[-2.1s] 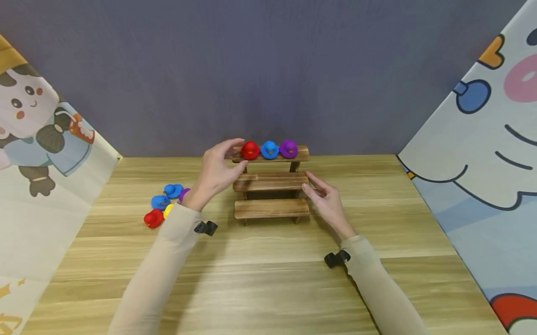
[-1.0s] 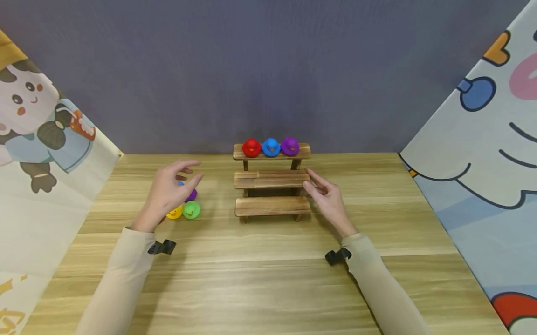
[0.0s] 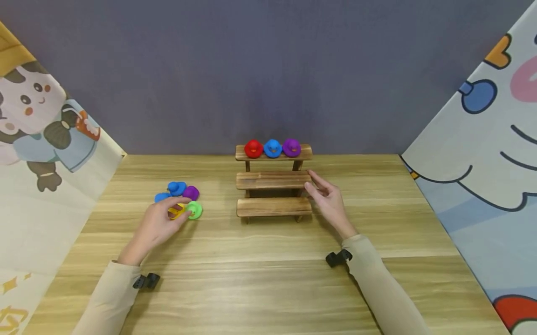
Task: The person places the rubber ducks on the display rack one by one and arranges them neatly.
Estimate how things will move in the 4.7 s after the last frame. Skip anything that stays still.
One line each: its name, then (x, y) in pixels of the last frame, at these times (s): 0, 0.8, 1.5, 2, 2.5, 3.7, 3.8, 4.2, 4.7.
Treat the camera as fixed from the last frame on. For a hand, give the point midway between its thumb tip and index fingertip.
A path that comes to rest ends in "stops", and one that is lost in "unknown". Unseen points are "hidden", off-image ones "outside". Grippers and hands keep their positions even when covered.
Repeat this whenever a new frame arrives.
green rubber duck: (195, 210) (195, 210) (195, 211) (196, 211) (199, 208) (209, 200) (212, 198) (215, 195) (221, 187)
left hand: (190, 208) (194, 211) (193, 212) (194, 211) (198, 208) (209, 202) (211, 201) (216, 198) (222, 191)

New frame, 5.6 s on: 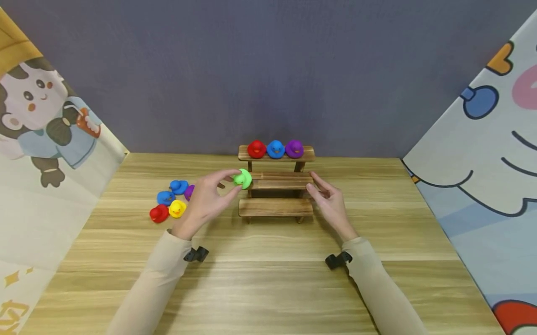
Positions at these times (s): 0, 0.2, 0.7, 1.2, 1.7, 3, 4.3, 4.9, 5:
green rubber duck: (243, 179) (248, 178) (255, 177) stops
left hand: (242, 181) (248, 179) (256, 178) (259, 177) (260, 177) (260, 177) (227, 187) (199, 197) (195, 198)

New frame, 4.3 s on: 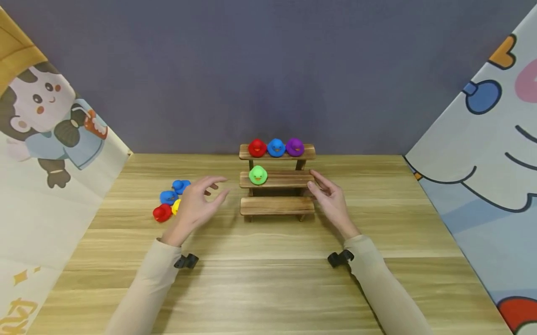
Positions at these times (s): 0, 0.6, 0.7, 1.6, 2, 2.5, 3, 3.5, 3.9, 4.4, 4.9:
yellow rubber duck: (177, 207) (177, 207) (177, 207) (177, 207) (177, 207) (181, 207) (184, 206) (189, 204) (198, 202) (211, 198) (227, 197)
left hand: (228, 186) (201, 196) (197, 197) (181, 205) (181, 207) (181, 209) (184, 206) (189, 205) (198, 202) (211, 200) (228, 199)

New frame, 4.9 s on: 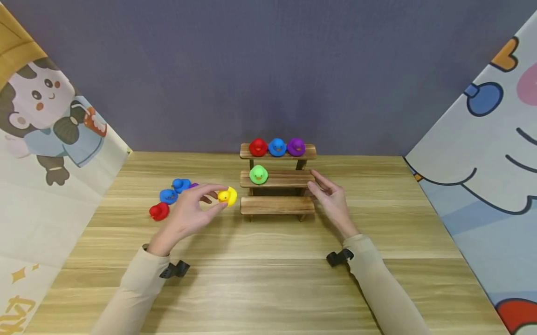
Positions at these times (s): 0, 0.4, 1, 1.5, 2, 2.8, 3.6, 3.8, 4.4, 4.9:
yellow rubber duck: (227, 196) (239, 195) (257, 190) (272, 179) (276, 173) stops
left hand: (228, 198) (239, 197) (260, 194) (274, 181) (280, 174) (284, 174) (284, 175) (283, 173) (266, 172) (246, 179)

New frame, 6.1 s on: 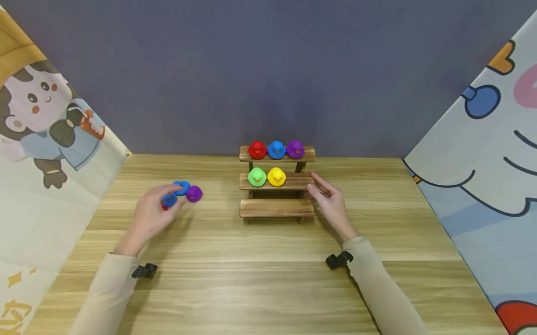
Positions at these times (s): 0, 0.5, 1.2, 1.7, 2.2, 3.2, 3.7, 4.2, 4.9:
red rubber duck: (164, 208) (164, 208) (158, 214) (160, 213) (169, 208) (204, 198) (223, 192) (244, 189) (279, 181)
left hand: (183, 196) (166, 207) (156, 215) (159, 214) (168, 208) (207, 198) (225, 193) (248, 190) (284, 181)

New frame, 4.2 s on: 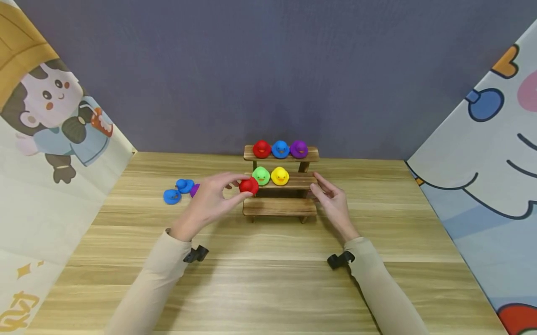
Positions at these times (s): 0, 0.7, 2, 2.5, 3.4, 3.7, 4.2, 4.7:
red rubber duck: (248, 186) (282, 179) (298, 176) stops
left hand: (252, 188) (287, 180) (308, 175) (307, 174) (292, 173) (275, 175) (252, 177) (233, 179)

